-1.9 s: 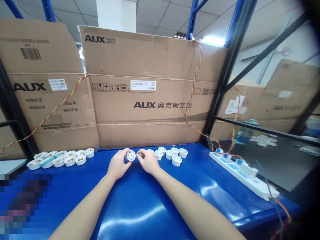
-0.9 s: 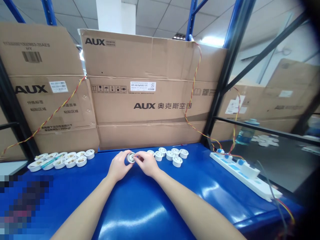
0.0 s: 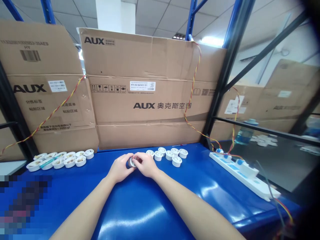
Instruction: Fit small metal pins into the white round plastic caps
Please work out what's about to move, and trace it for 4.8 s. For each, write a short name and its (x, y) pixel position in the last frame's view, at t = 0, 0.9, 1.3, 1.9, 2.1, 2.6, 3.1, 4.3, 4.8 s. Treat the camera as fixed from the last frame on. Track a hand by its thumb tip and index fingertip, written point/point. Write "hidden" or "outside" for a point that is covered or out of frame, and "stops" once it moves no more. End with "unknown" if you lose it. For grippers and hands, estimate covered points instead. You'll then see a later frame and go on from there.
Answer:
right hand: (134, 159)/(133, 162) (135, 156)/(133, 156) (134, 156)/(132, 156) (133, 157)/(132, 158) (134, 158)/(136, 155) (134, 157)/(136, 153) (129, 177)/(132, 176) stops

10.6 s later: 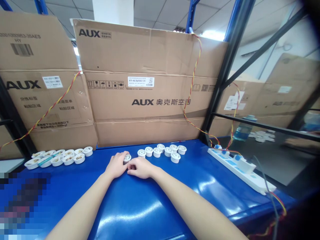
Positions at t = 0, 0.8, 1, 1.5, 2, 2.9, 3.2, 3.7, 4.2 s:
white round plastic cap: (142, 153) (142, 153) (142, 153) (142, 153) (142, 153) (134, 158) (135, 155) (133, 159) (135, 157)
left hand: (129, 163)/(130, 156) (128, 163)/(130, 156) (128, 163)/(130, 156) (127, 163)/(130, 155) (129, 162)/(129, 154) (127, 161)/(128, 153) (125, 160)/(126, 150) (122, 159)/(129, 158) (123, 159)/(130, 160)
right hand: (129, 172)/(130, 172) (128, 173)/(130, 172) (128, 173)/(130, 172) (128, 173)/(130, 172) (130, 168)/(133, 169) (134, 164)/(134, 153) (135, 161)/(133, 149) (135, 158)/(129, 158) (139, 157)/(132, 155)

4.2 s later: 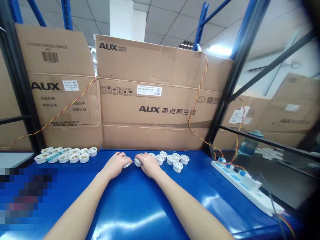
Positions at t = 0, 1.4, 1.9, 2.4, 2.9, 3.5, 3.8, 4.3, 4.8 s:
white round plastic cap: (127, 164) (124, 149) stops
white round plastic cap: (138, 162) (132, 149) stops
white round plastic cap: (152, 156) (150, 158) (143, 159) (131, 160) (129, 161) (128, 164) (124, 158) (115, 154) (116, 149)
white round plastic cap: (159, 159) hidden hidden (143, 161) (141, 160) (137, 163) (141, 160) (142, 153) (139, 149)
white round plastic cap: (163, 155) (163, 155) (163, 155) (163, 155) (163, 155) (163, 155) (163, 155) (163, 155) (156, 156)
left hand: (126, 163)/(133, 164) (136, 201)/(145, 174) (140, 171)/(142, 171) (130, 165)/(130, 160) (131, 165)/(131, 159) (127, 164)/(133, 165) (123, 163)/(125, 154) (119, 158)/(116, 160) (120, 159)/(118, 158)
right hand: (141, 162)/(135, 160) (145, 160)/(147, 153) (144, 162)/(142, 153) (140, 166)/(142, 152) (140, 167)/(140, 157) (139, 163)/(134, 162) (141, 165)/(141, 157) (140, 162)/(142, 160) (154, 157)/(159, 148)

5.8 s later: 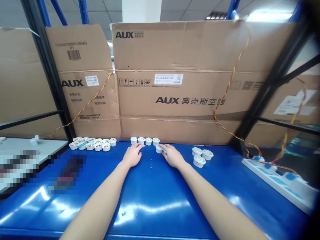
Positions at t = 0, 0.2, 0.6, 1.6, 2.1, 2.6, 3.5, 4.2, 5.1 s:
white round plastic cap: (159, 149) (153, 149) (147, 150) (144, 152) (133, 146) stops
white round plastic cap: (197, 151) (197, 151) (197, 151) (197, 151) (197, 151) (197, 151) hidden (166, 154) (149, 152)
white round plastic cap: (199, 161) (199, 161) (199, 161) (199, 161) (199, 161) (199, 161) hidden hidden (160, 155)
left hand: (140, 152)/(145, 146) (143, 154)/(149, 145) (148, 155)/(149, 147) (144, 152)/(150, 152) (134, 149)/(131, 141) (151, 153)/(152, 147) (157, 166)/(160, 165) (156, 161)/(157, 164) (151, 155)/(146, 153)
right hand: (164, 153)/(158, 145) (160, 154)/(154, 145) (156, 155)/(154, 146) (157, 153)/(150, 152) (162, 152)/(166, 154) (158, 154)/(158, 154) (175, 150)/(177, 146) (169, 161)/(164, 151) (159, 162)/(155, 149)

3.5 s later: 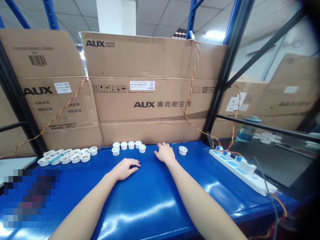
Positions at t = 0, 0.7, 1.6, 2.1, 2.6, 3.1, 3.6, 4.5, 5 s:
white round plastic cap: hidden (148, 156) (131, 156) (127, 154) (127, 159) (123, 154) (123, 150) stops
white round plastic cap: hidden hidden (141, 158) (138, 155) (137, 155) (135, 154) (131, 150) stops
white round plastic cap: (183, 151) (183, 151) (183, 151) (183, 151) (183, 151) (183, 151) (183, 151) (153, 153) (148, 148)
left hand: (139, 168)/(142, 167) (137, 164)/(139, 166) (132, 159)/(128, 158) (125, 158)/(131, 150) (126, 158)/(133, 156) (125, 157)/(123, 161) (125, 158)/(128, 158) (130, 163)/(138, 164) (128, 160)/(135, 157)
right hand: (156, 150)/(158, 147) (150, 162)/(146, 153) (141, 164)/(137, 152) (141, 155)/(134, 152) (139, 156)/(135, 151) (138, 158)/(139, 160) (161, 145)/(166, 137) (152, 157)/(151, 149) (150, 154)/(146, 146)

